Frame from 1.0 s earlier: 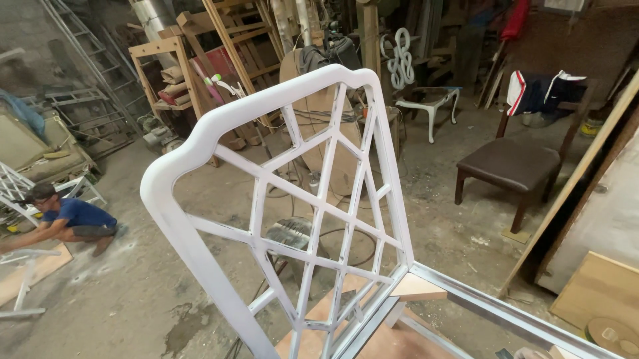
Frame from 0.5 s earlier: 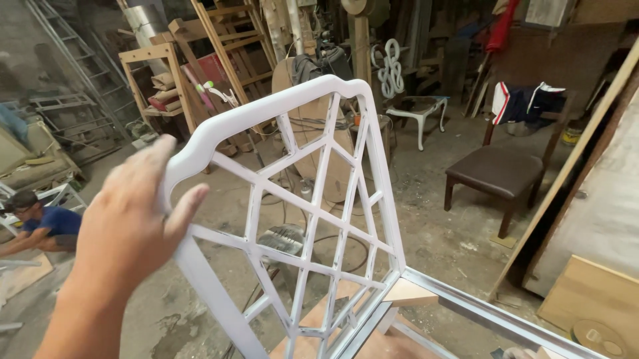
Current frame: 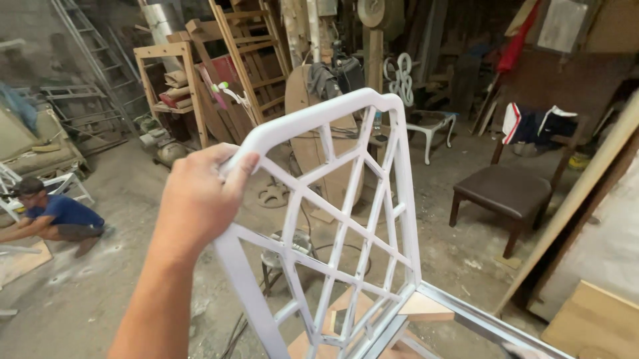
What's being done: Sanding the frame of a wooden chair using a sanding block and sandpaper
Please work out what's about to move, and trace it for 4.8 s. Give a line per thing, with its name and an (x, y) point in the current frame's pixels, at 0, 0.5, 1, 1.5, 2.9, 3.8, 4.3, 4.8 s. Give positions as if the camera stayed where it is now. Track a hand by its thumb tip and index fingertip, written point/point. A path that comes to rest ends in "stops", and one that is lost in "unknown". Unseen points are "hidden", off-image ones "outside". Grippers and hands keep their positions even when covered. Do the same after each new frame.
dark sanding block with sandpaper: hidden (357, 163) (350, 163) (336, 203) (337, 262) (307, 256) (274, 250) (265, 237)
left hand: (252, 156)/(254, 171) (243, 164)/(244, 164) (246, 163)/(242, 163) (245, 162)/(243, 163) (238, 165)/(240, 180) stops

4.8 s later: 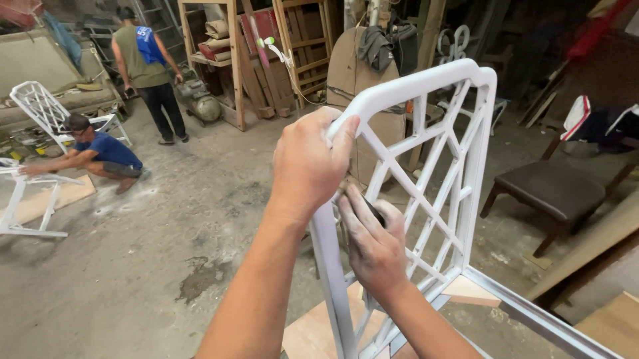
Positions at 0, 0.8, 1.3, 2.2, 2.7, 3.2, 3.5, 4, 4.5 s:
dark sanding block with sandpaper: (363, 202) (356, 282) (354, 273) (398, 307) (400, 295) outside outside outside outside
left hand: (354, 121)/(346, 137) (325, 152)/(326, 122) (320, 153)/(319, 121) (318, 156)/(318, 121) (318, 156)/(316, 122) (321, 157)/(317, 122) (324, 158)/(316, 122) (349, 291)/(325, 228) outside/(331, 348)
right hand: (354, 226)/(343, 205) (356, 305)/(343, 282) (358, 310)/(347, 283) (400, 326)/(388, 303) (385, 305)/(403, 268) (364, 279)/(363, 283) (380, 292)/(372, 301) outside outside

